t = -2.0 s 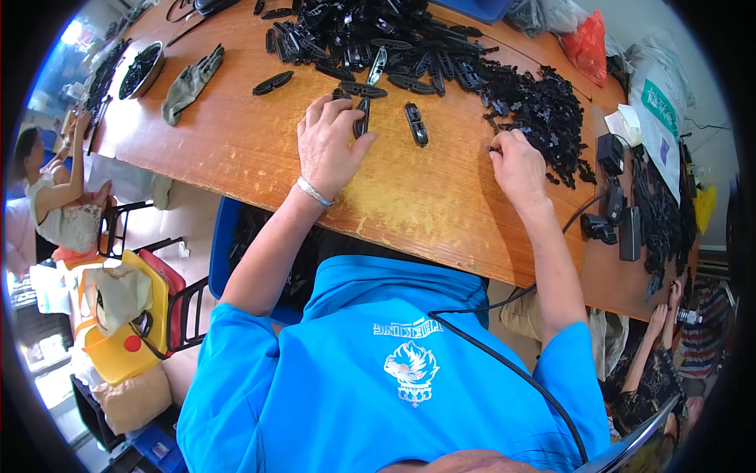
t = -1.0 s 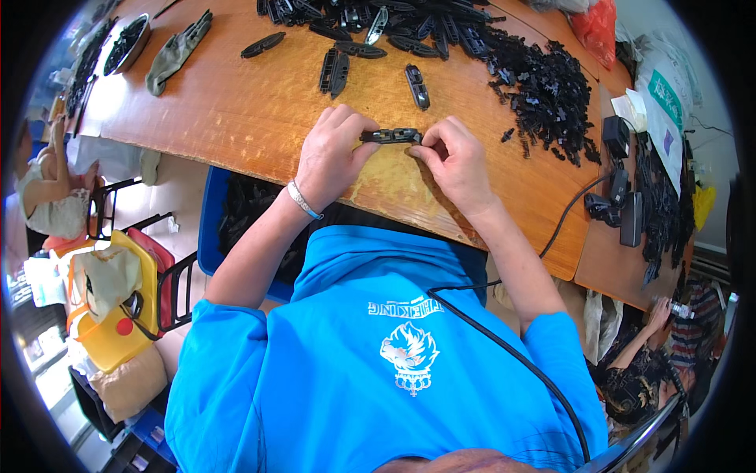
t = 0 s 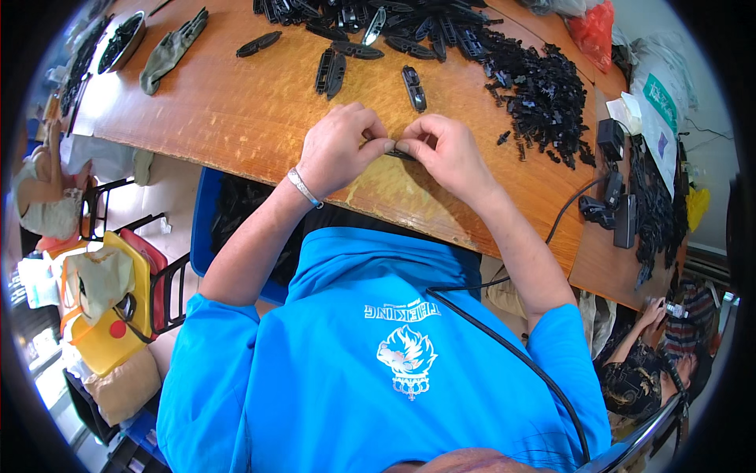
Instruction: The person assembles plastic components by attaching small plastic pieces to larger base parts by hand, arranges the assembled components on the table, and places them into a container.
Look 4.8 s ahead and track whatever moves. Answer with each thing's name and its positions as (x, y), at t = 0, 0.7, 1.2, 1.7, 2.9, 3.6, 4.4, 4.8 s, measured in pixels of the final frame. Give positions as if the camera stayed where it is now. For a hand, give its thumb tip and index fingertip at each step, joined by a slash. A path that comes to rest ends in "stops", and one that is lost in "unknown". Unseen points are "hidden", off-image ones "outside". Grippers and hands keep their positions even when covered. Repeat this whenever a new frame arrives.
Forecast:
black oval plastic base: (413, 89) (413, 92) (410, 115) (397, 116) (388, 121) (396, 130) (400, 143) (400, 143)
black oval plastic base: (335, 74) (335, 74) (335, 74) (335, 74) (335, 74) (335, 74) (344, 74) (388, 93)
black oval plastic base: (324, 71) (324, 71) (324, 71) (324, 71) (324, 71) (324, 71) (318, 55) (315, 59)
small black plastic clip: hidden (500, 136) (465, 131) (413, 121) (395, 123) hidden hidden hidden
left hand: (383, 142)/(375, 133) (393, 91)/(413, 76) (397, 117)/(400, 101) (386, 120)/(387, 107) (376, 126)/(380, 113) (381, 120)/(371, 117) (330, 83)/(326, 81) (376, 98)/(366, 88)
right hand: (397, 146)/(406, 143) (506, 132)/(504, 128) (467, 141)/(479, 138) (421, 129)/(428, 124) (403, 128)/(410, 120) (396, 123)/(411, 121) (465, 96)/(471, 94) (412, 111)/(430, 109)

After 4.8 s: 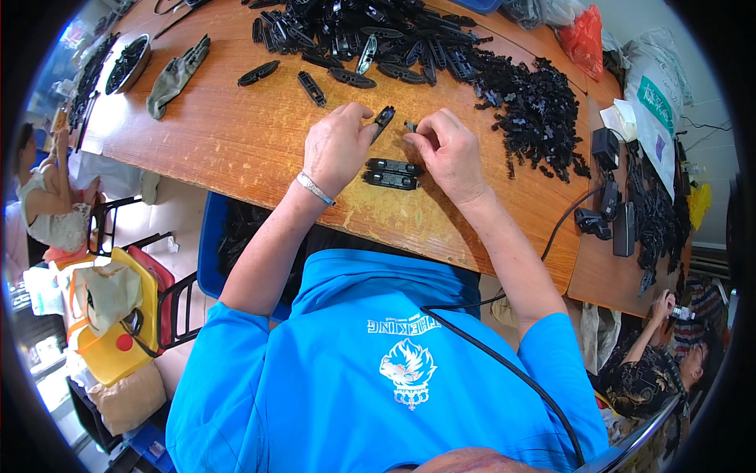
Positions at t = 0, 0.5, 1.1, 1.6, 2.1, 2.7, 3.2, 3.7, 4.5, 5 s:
black oval plastic base: (380, 122) (384, 136) (375, 142) (393, 148) (394, 158) stops
black oval plastic base: (312, 89) (312, 89) (312, 89) (312, 89) (313, 90) (365, 100) (376, 121) (382, 118) (384, 125) (390, 141)
small black plastic clip: (410, 125) (397, 134) (385, 143) hidden hidden hidden hidden hidden hidden hidden
small black plastic clip: hidden hidden hidden hidden hidden (415, 127) (394, 122) (406, 115) hidden hidden
left hand: (371, 125)/(362, 115) (378, 145)/(377, 130) (371, 149)/(370, 135) (380, 140)/(369, 136) (302, 107)/(316, 86) (368, 108)/(369, 88) (370, 128)/(369, 114) (377, 126)/(379, 100) (379, 125)/(375, 113) (369, 129)/(362, 122)
right hand: (406, 137)/(423, 134) (407, 138)/(415, 134) (394, 145)/(395, 139) (393, 143)/(407, 137) (506, 170)/(516, 168) (416, 135)/(428, 130) (399, 129)/(407, 124) (412, 123)/(418, 118) (394, 133)/(401, 126) (405, 133)/(413, 132)

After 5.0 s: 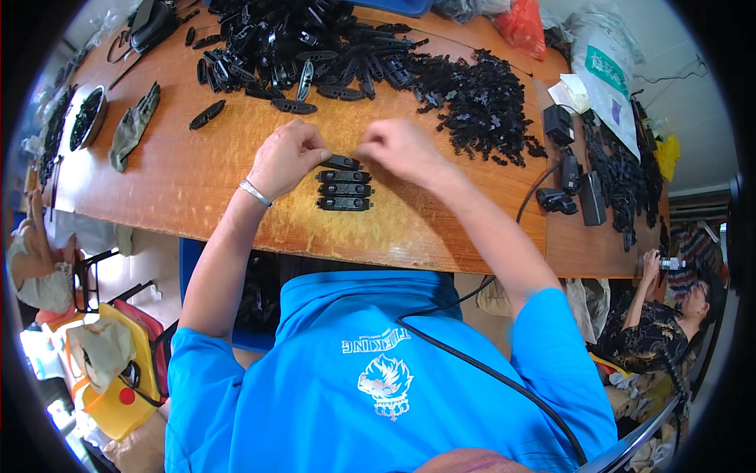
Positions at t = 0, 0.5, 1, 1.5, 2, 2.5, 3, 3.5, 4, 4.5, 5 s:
black oval plastic base: (294, 106) (299, 109) (348, 128) (357, 128) (351, 128) (348, 124) (331, 133) (339, 139) (346, 154) stops
black oval plastic base: (340, 92) (340, 92) (340, 92) (340, 92) (340, 92) (340, 92) (340, 92) (340, 92) (340, 92) (355, 104) (354, 118)
small black plastic clip: hidden (430, 113) (376, 123) (382, 121) (367, 120) (356, 112) (339, 130) hidden hidden hidden hidden
left hand: (320, 152)/(314, 147) (293, 111)/(296, 96) (357, 126)/(350, 116) (355, 128)/(353, 121) (349, 128)/(345, 122) (353, 127)/(351, 120) (327, 142)/(324, 127) (331, 136)/(327, 129) (341, 136)/(333, 131) (340, 106)/(342, 94) (341, 125)/(338, 111)
right hand: (355, 151)/(364, 148) (442, 123)/(440, 119) (379, 126)/(378, 117) (377, 132)/(386, 121) (372, 131)/(374, 114) (357, 118)/(358, 109) (344, 136)/(348, 127) (345, 136)/(348, 129) (368, 145)/(378, 138) (426, 136)/(423, 125) (406, 135)/(414, 131)

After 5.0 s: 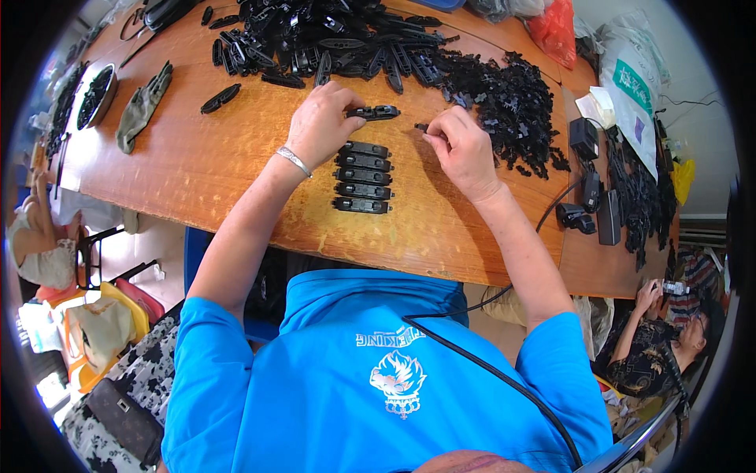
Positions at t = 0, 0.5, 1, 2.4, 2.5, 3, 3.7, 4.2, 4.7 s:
black oval plastic base: (373, 112) (363, 111) (351, 120) (354, 136) stops
black oval plastic base: (324, 67) (324, 67) (324, 67) (331, 79) (340, 87) (335, 113) (350, 118) (352, 124) (352, 124)
black oval plastic base: (283, 80) (283, 80) (283, 80) (274, 95) (284, 90) (284, 90) (284, 90) (292, 93) (300, 96)
small black plastic clip: (422, 127) (403, 120) (361, 121) hidden hidden hidden hidden hidden hidden
small black plastic clip: hidden hidden hidden (430, 118) (415, 121) (344, 112) hidden hidden hidden
left hand: (358, 118)/(355, 103) (355, 101)/(369, 85) (345, 123)/(346, 107) (325, 92)/(313, 85) (325, 98)/(319, 92) (329, 118)/(328, 104) (338, 109)/(329, 105) (322, 102)/(314, 99) (296, 104)/(289, 90)
right hand: (426, 134)/(435, 131) (410, 130)/(417, 125) (366, 125)/(373, 118) (434, 122)/(436, 115) (417, 124)/(418, 117) (351, 112)/(355, 106) (349, 113)/(356, 109) (389, 111)/(398, 106) (443, 99)/(444, 91)

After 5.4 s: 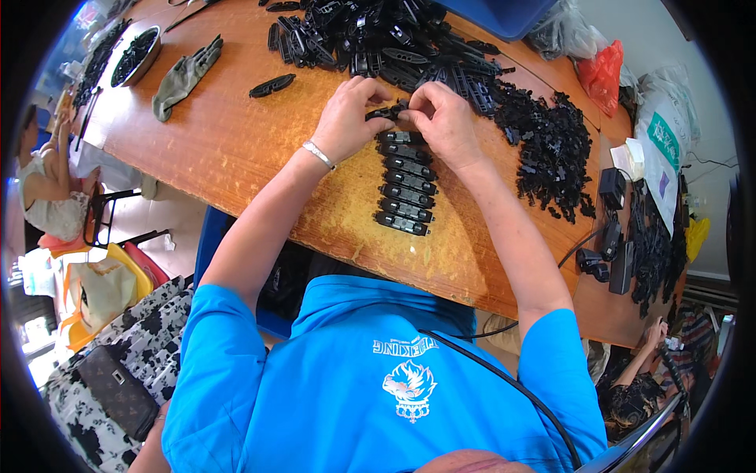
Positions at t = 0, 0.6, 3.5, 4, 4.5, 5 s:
black oval plastic base: hidden hidden hidden (411, 185) (400, 202) (394, 201)
black oval plastic base: hidden hidden hidden (451, 142) (430, 137) (430, 137)
bunch of black oval plastic bases: hidden hidden (348, 111) (360, 133) stops
small black plastic clip: hidden hidden hidden hidden (444, 144) (437, 174)
left hand: (388, 120)/(382, 101) (378, 117)/(376, 105) (351, 108)/(352, 72) (344, 168)/(353, 139) (395, 207)/(405, 197) (375, 204)/(378, 186)
right hand: (402, 114)/(416, 110) (395, 116)/(397, 111) (498, 155)/(497, 138) (468, 173)/(466, 167) (446, 147)/(447, 138) (446, 178)/(448, 170)

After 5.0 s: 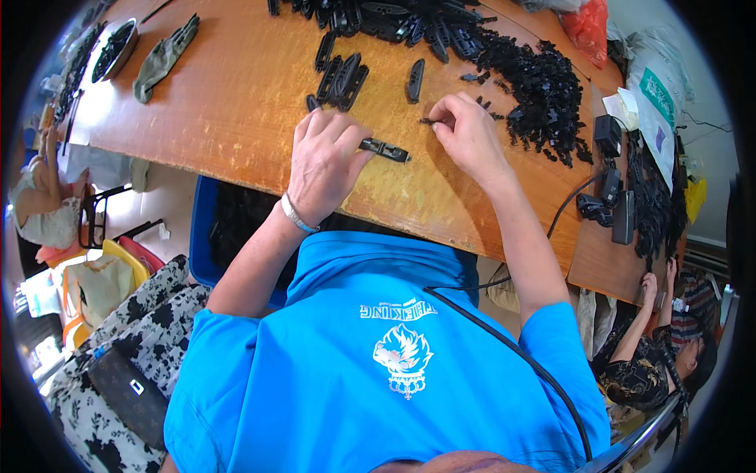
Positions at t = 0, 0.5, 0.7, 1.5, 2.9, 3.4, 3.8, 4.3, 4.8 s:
black oval plastic base: (384, 149) (390, 158) (386, 158) (417, 167) (396, 167) (381, 168) stops
black oval plastic base: (314, 106) (314, 106) (314, 106) (314, 106) (314, 106) (327, 124) (390, 136) (369, 141) (368, 143)
small black plastic clip: (426, 121) (414, 159) (405, 159) (440, 148) hidden hidden hidden hidden hidden
small black plastic clip: hidden hidden hidden hidden hidden (474, 107) (423, 138) (379, 140) (378, 142)
left hand: (365, 152)/(366, 133) (375, 169)/(375, 150) (372, 169)/(370, 149) (397, 161)/(417, 148) (375, 160)/(372, 156) (321, 129)/(328, 113) (384, 132)/(382, 122) (365, 149)/(363, 132) (362, 149)/(362, 133)
right hand: (436, 124)/(437, 116) (413, 170)/(421, 160) (407, 170)/(418, 163) (441, 160)/(449, 158) (420, 149)/(435, 142) (480, 111)/(479, 100) (419, 147)/(431, 136) (388, 144)/(396, 135) (387, 150)/(391, 139)

